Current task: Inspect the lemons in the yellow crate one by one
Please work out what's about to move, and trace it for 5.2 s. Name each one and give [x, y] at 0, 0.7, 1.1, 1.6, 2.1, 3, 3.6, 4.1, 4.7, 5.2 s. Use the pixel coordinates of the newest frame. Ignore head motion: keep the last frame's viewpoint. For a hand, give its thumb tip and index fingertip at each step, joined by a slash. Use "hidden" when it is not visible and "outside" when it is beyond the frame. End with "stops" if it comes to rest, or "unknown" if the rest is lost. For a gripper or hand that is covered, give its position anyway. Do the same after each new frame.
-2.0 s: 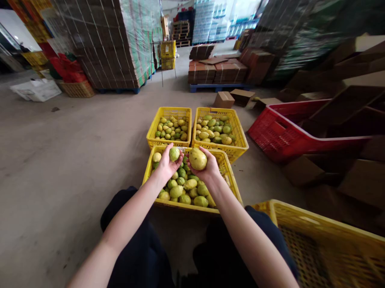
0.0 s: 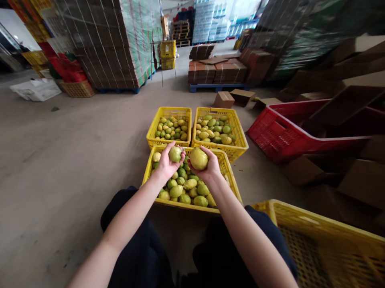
large yellow lemon: [199, 159] [196, 160] [196, 161] [192, 165] [192, 165] [194, 158] [194, 161] [194, 162] [194, 158] [195, 157]
left hand: [174, 143]/[176, 146] [172, 146]/[172, 147] [170, 144]/[174, 153] [168, 145]/[177, 156] [168, 144]/[178, 157] [170, 144]/[169, 145] [173, 145]/[173, 146] [175, 149]/[176, 149] [169, 149]/[174, 145] [170, 148]/[176, 148]
right hand: [200, 148]/[198, 150] [199, 146]/[194, 149] [198, 149]/[194, 149] [191, 151]/[195, 157] [193, 150]/[186, 159] [194, 147]/[193, 148] [192, 148]/[190, 150] [193, 149]/[190, 151] [197, 151]/[191, 150] [197, 150]/[193, 150]

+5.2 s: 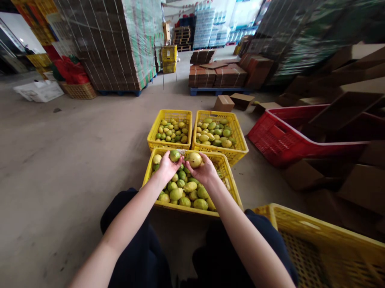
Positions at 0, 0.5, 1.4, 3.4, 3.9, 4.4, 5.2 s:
small green lemon: [174, 156] [185, 152] [183, 148] hidden hidden hidden hidden
large yellow lemon: [195, 160] [199, 152] [199, 151] [227, 162] [195, 202] [215, 129] hidden
left hand: [171, 150]/[176, 150] [193, 159]/[188, 145] [179, 145]/[180, 145] [174, 154]/[174, 159] [164, 185]/[164, 181] [161, 185]/[159, 183] [165, 184]/[165, 175]
right hand: [197, 153]/[194, 153] [192, 158]/[199, 146] [198, 149]/[199, 147] [233, 156]/[228, 151] [194, 190]/[193, 193] [221, 150]/[219, 151] [191, 185]/[194, 183]

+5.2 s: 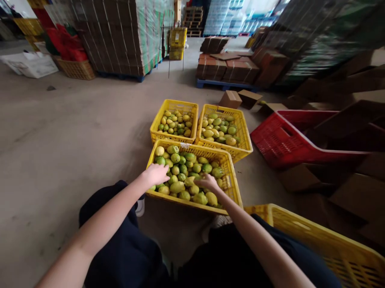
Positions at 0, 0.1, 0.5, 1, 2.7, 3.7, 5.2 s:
large yellow-green lemon: hidden [193, 170] [181, 146] [159, 149] [182, 155] [195, 154] [187, 155]
small yellow lemon: hidden hidden hidden hidden [211, 165] [211, 154] [208, 160]
left hand: [170, 177]/[169, 168] [178, 177]/[177, 160] [189, 156]/[181, 137] [154, 137]/[160, 137] [177, 144]/[184, 145] [191, 141]/[203, 150] [182, 147]/[189, 144]
right hand: [194, 180]/[197, 178] [190, 168]/[191, 169] [187, 139]/[180, 145] [204, 178]/[203, 180] [208, 161]/[207, 165] [202, 160]/[212, 147] [207, 151]/[209, 158]

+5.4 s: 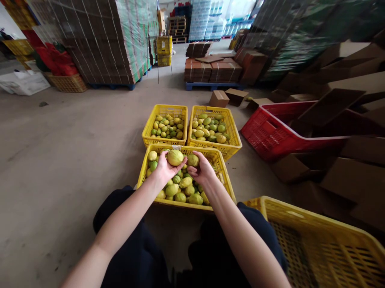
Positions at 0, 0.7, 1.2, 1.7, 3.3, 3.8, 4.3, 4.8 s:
large yellow-green lemon: [175, 158] [179, 160] [182, 161] [183, 160] [183, 159] [181, 158] [184, 150] [182, 148]
small yellow lemon: [193, 160] [195, 162] [198, 164] [199, 164] [200, 163] [200, 162] [203, 154] [207, 152]
left hand: [169, 150]/[175, 148] [172, 153]/[177, 151] [176, 154]/[181, 153] [177, 153]/[183, 152] [178, 151]/[183, 151] [181, 149]/[181, 150] [195, 155]/[188, 143] [193, 153]/[186, 140]
right hand: [192, 152]/[194, 158] [194, 154]/[198, 160] [197, 157]/[200, 163] [199, 157]/[200, 162] [200, 155]/[201, 160] [200, 154]/[198, 156] [195, 156]/[201, 148] [198, 155]/[203, 145]

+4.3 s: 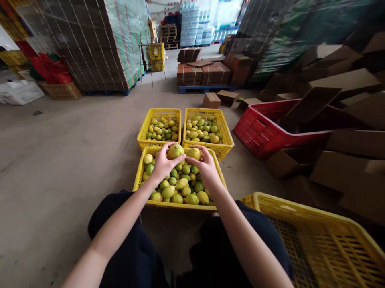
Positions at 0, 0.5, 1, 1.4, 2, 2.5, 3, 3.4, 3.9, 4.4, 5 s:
large yellow-green lemon: [175, 151] [173, 150] [169, 160] [173, 164] [167, 168] [187, 161] [183, 163] [181, 164] [186, 157] [188, 152] [191, 157]
small yellow lemon: [194, 154] [196, 152] [196, 155] [182, 147] [173, 151] [165, 156] [170, 161] [168, 161] [163, 158] [162, 149] [166, 154]
left hand: [185, 155]/[179, 144] [184, 154]/[176, 141] [169, 148]/[171, 150] [173, 151]/[177, 147] [168, 146]/[175, 144] [163, 144]/[167, 150] [169, 151]/[178, 153] [164, 147]/[173, 157] [162, 148]/[163, 150] [158, 143]/[163, 141] [164, 148]/[171, 147]
right hand: [186, 157]/[191, 149] [188, 155]/[193, 145] [193, 147]/[191, 149] [180, 148]/[179, 140] [159, 173]/[162, 156] [193, 147]/[184, 151] [188, 153]/[177, 154] [187, 152]/[179, 155] [192, 145]/[184, 145] [194, 145]/[189, 144] [192, 151]/[184, 151]

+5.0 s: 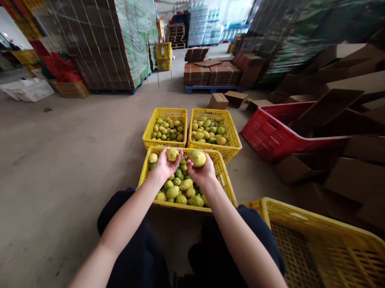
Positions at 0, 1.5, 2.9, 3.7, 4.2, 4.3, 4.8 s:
small yellow lemon: [172, 154] [173, 155] [174, 144] [184, 150] stops
left hand: [171, 148]/[177, 147] [172, 150]/[177, 148] [183, 146]/[174, 138] [191, 154]/[187, 142] [190, 158]/[190, 143] [190, 157]/[192, 144] [192, 155]/[188, 142]
right hand: [199, 152]/[190, 151] [199, 149]/[195, 150] [185, 154]/[196, 146] [190, 157]/[197, 143] [191, 157]/[200, 143] stops

